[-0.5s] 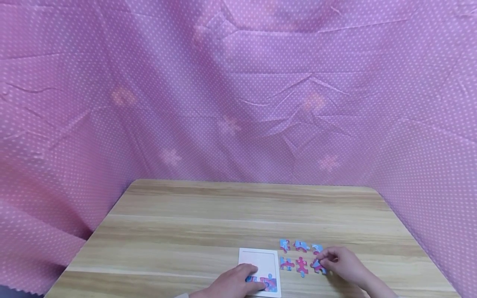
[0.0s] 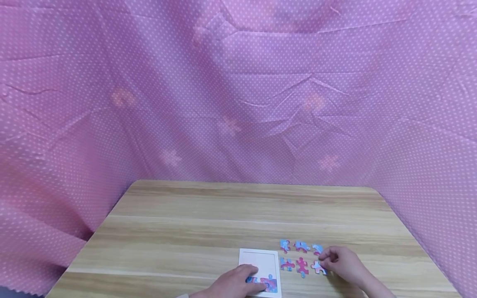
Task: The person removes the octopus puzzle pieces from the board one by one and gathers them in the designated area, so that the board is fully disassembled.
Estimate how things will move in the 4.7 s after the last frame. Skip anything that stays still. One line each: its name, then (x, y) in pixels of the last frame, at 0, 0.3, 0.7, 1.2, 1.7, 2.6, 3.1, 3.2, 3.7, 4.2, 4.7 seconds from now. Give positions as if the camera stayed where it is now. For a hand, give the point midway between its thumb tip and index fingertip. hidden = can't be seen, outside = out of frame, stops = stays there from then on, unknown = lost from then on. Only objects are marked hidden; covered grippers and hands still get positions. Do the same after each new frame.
blue puzzle corner piece: (250, 280) (250, 280) (250, 280) (250, 280) (250, 280) (247, 280) (248, 283) (251, 283) (279, 283) (288, 284) (288, 284)
left hand: (261, 291) (261, 292) (256, 286) (242, 275) (240, 273) unknown
right hand: (317, 262) (314, 261) (286, 262) (256, 268) (246, 274) (247, 274) (248, 273) (250, 272) (276, 273) (286, 277) (285, 274)

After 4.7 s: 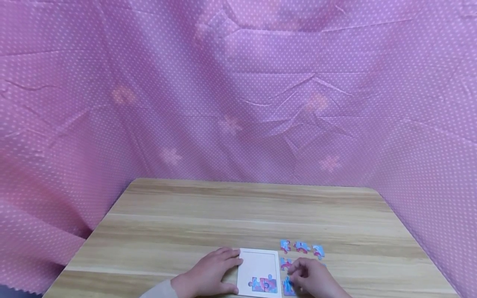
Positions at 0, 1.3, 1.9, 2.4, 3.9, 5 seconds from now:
purple and blue puzzle edge piece: (257, 284) (256, 283) (257, 281) (272, 276) (302, 286) hidden
right hand: (285, 276) (255, 278) (256, 278) (273, 270) (290, 274) (263, 274)

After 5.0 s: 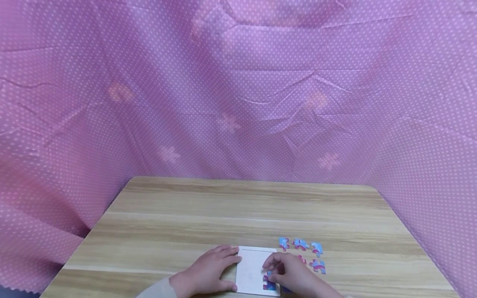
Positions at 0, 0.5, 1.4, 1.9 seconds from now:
pink and blue puzzle corner piece: (269, 282) (268, 283) (300, 279) (318, 282)
right hand: (263, 274) (265, 279) (296, 272) (312, 275)

